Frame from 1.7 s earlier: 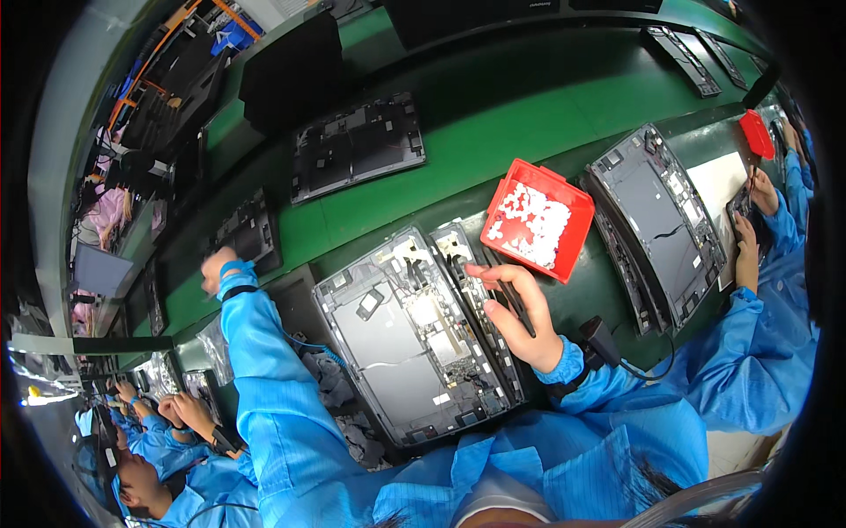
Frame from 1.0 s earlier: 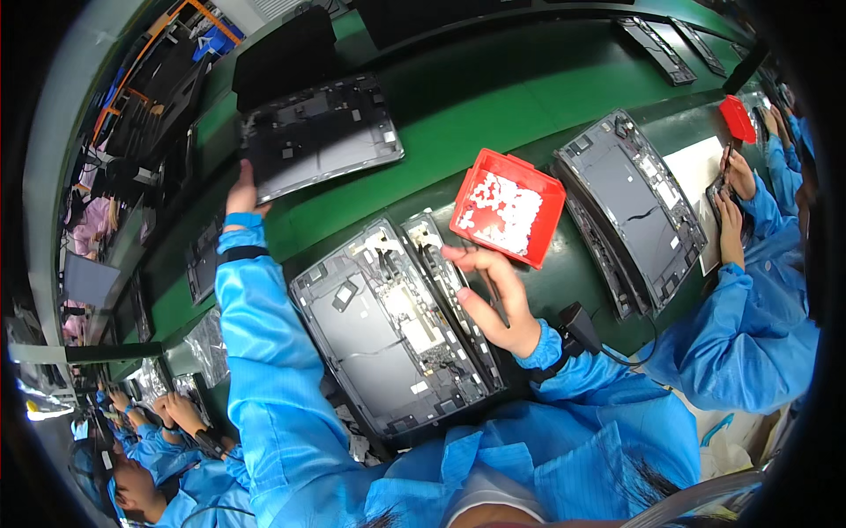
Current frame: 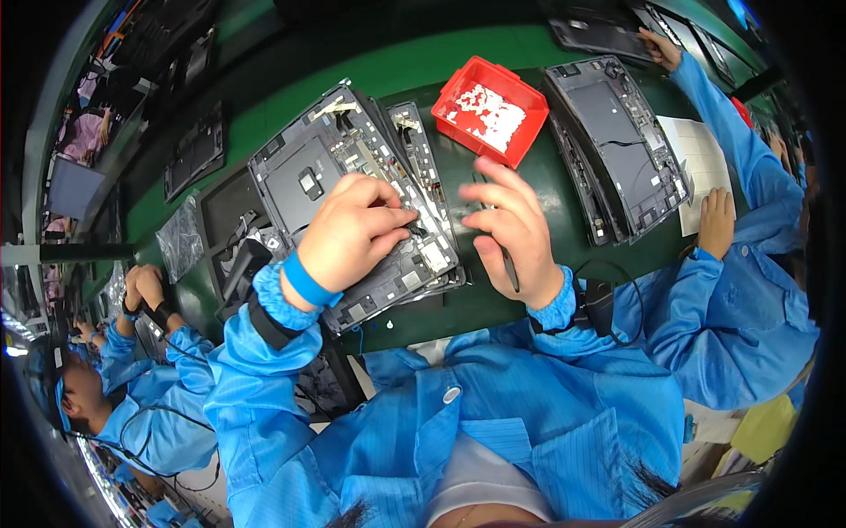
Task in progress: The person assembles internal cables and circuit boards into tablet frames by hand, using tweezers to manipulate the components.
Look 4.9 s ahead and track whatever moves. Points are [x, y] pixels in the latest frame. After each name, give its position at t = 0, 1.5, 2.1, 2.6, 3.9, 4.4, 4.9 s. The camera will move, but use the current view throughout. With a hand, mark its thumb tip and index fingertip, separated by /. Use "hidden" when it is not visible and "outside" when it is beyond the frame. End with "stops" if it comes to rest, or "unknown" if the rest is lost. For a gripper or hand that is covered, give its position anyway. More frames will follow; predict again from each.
black tweezers: [502, 248] [556, 134] [473, 236] [475, 244] [476, 256] [481, 246] [420, 152]
small gray plate with ribbon cable: hidden hidden hidden hidden hidden [252, 221] [192, 198]
left hand: [392, 230]/[406, 211] [393, 248]/[396, 231] [391, 254]/[392, 244] [413, 276]/[418, 259] [394, 286]/[396, 280] [247, 223]/[240, 230] [188, 196]/[199, 187]
right hand: [465, 239]/[467, 217] [525, 119]/[525, 114] [447, 249]/[450, 229] [446, 247]/[455, 235] [451, 257]/[461, 245] [458, 253]/[468, 236] [397, 157]/[401, 138]

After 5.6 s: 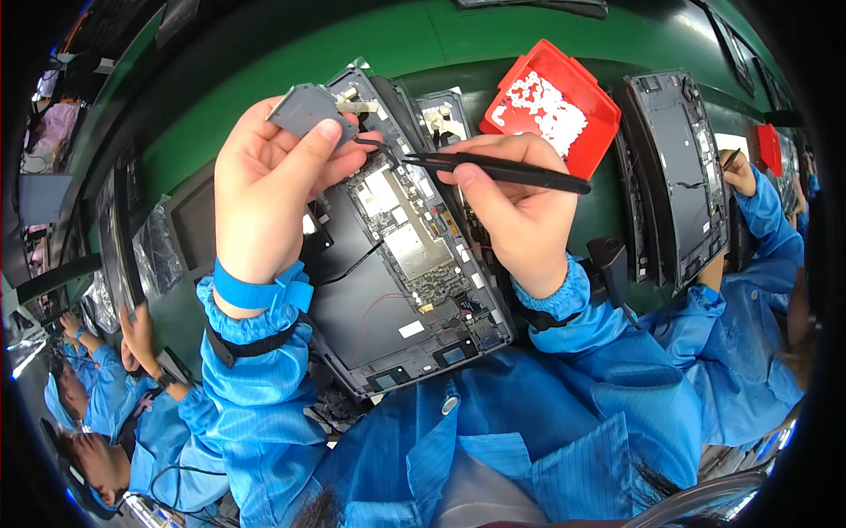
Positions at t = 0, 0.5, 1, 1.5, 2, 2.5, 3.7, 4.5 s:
black tweezers: [500, 169] [497, 166] [497, 168] [494, 177] [492, 176] [457, 200] [502, 271] [564, 185]
gray tablet frame with circuit board: [390, 244] [390, 244] [390, 244] [390, 244] [390, 244] [390, 244] [367, 246] [212, 85]
small gray plate with ribbon cable: [312, 112] [311, 113] [314, 115] [326, 109] [327, 107] [331, 117] [330, 113] hidden
left hand: [328, 123]/[329, 99] [324, 119]/[324, 102] [330, 125]/[324, 98] [346, 120]/[325, 89] [347, 120]/[322, 88] [349, 132]/[307, 86] [274, 259]/[248, 227] [217, 128]/[192, 130]
right hand: [454, 174]/[467, 151] [469, 163]/[469, 160] [461, 167]/[466, 165] [443, 171]/[459, 164] [442, 170]/[460, 165] [429, 190]/[454, 189] [466, 251]/[469, 228] [534, 184]/[541, 150]

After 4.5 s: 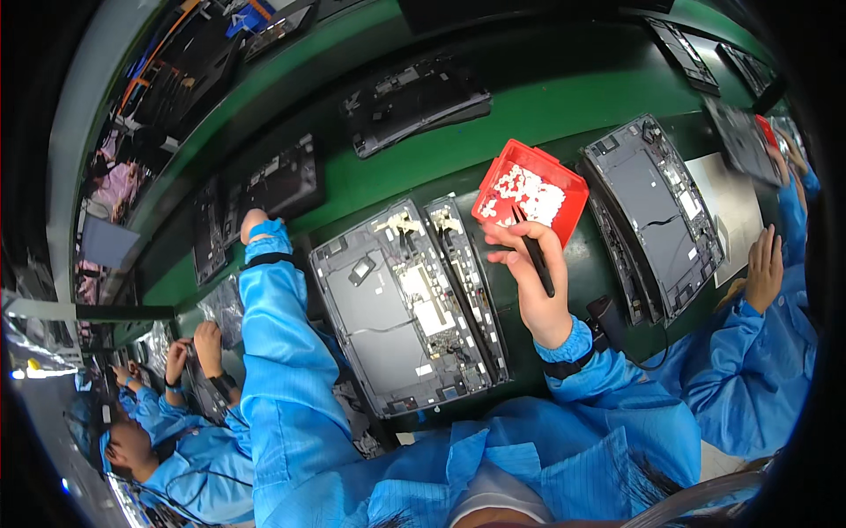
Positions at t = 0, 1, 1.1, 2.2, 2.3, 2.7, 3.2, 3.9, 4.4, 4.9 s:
black tweezers: [534, 251] [554, 252] [557, 253] [495, 369] [488, 370] [472, 374] [571, 205] [513, 352] [510, 368] [537, 351]
gray tablet frame with circuit board: [278, 185] [262, 242] stops
gray tablet frame with circuit board: [415, 103] [364, 86] [355, 85] [396, 316] stops
left hand: [281, 219]/[259, 218] [271, 113]/[282, 120] [258, 119]/[271, 125] [440, 351]/[442, 343] [442, 357]/[445, 351] [438, 354]/[439, 344] [441, 355]/[444, 346] [445, 371]/[446, 367] [457, 393]/[460, 383] [458, 391]/[462, 378]
right hand: [511, 254]/[512, 228] [517, 264]/[532, 227] [518, 265]/[537, 226] [472, 352]/[476, 345] [466, 354]/[467, 347] [462, 359]/[470, 360] [548, 192]/[554, 185] [485, 362]/[490, 350] [481, 370]/[493, 362] [504, 359]/[520, 344]

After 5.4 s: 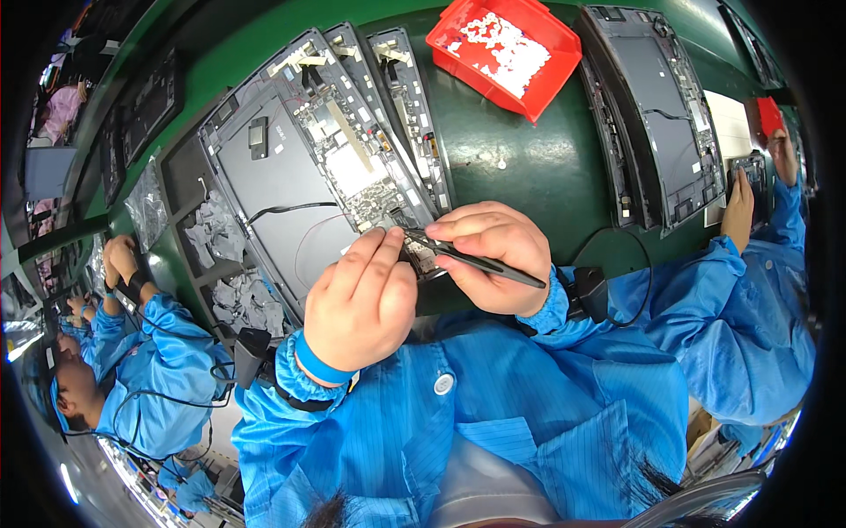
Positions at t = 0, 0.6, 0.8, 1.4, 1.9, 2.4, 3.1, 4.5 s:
black tweezers: [476, 260] [487, 256] [490, 248] [486, 216] [460, 185] [451, 174] [406, 112] [424, 95]
small gray plate with ribbon cable: hidden hidden hidden [206, 217] [162, 221] [173, 227] [229, 60] [288, 66]
left hand: [387, 283]/[397, 268] [173, 217]/[175, 192] [209, 214]/[201, 202] [212, 222]/[202, 212] [166, 238]/[163, 227] [165, 241]/[164, 236] [240, 73]/[246, 50] [303, 77]/[291, 57]
right hand: [436, 260]/[460, 247] [447, 257]/[472, 238] [450, 248]/[478, 231] [444, 221]/[471, 196] [425, 197]/[448, 168] [417, 186]/[440, 154] [373, 118]/[388, 100] [385, 95]/[406, 90]

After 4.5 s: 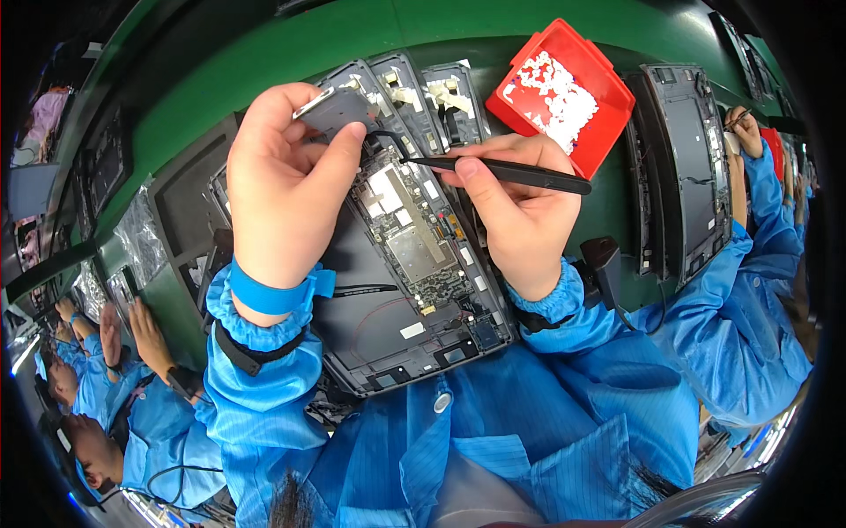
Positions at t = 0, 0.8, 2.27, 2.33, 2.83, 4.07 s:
black tweezers: [502, 172] [500, 172] [526, 192] [556, 204] [516, 254] [618, 197]
gray tablet frame with circuit board: [377, 244] [377, 244] [377, 244] [377, 244] [353, 255] [765, 299]
small gray plate with ribbon cable: [333, 111] [335, 111] [344, 102] [344, 102] [350, 80] hidden
left hand: [355, 129]/[335, 98] [355, 125]/[328, 96] [327, 167]/[263, 98] [273, 200]/[213, 142] [280, 286]/[236, 247] outside
right hand: [459, 166]/[481, 161] [457, 165]/[481, 163] [474, 187]/[506, 175] [498, 192]/[518, 177] [480, 256]/[489, 241] [585, 190]/[600, 169]

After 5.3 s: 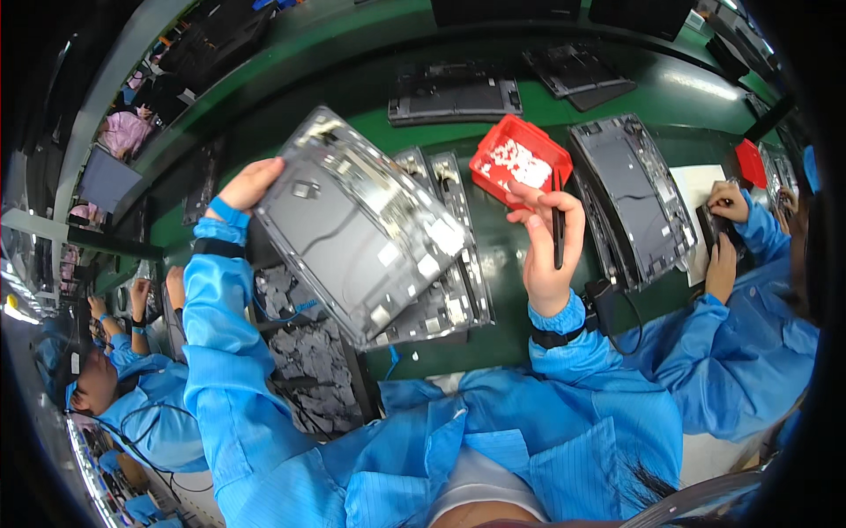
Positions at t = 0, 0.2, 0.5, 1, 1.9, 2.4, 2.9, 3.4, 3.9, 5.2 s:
black tweezers: [558, 222] [551, 256] [563, 279] [488, 297] [570, 181] [508, 270] [507, 272] [507, 286] [521, 285] [505, 304]
gray tablet frame with circuit board: [360, 224] [395, 251] stops
left hand: [280, 159]/[294, 169] [337, 182]/[329, 188] [428, 256]/[440, 240] [448, 282]/[450, 269] [455, 279]/[455, 271] [441, 289]/[444, 281] [448, 301]/[456, 290] [451, 317]/[456, 308] [462, 323]/[463, 302] [453, 337]/[455, 316]
right hand: [532, 219]/[543, 197] [532, 240]/[532, 218] [530, 254]/[521, 252] [463, 282]/[465, 274] [537, 169]/[536, 169] [486, 284]/[489, 267] [486, 281]/[490, 268] [484, 292]/[491, 280] [488, 295]/[499, 282] [481, 303]/[496, 293]

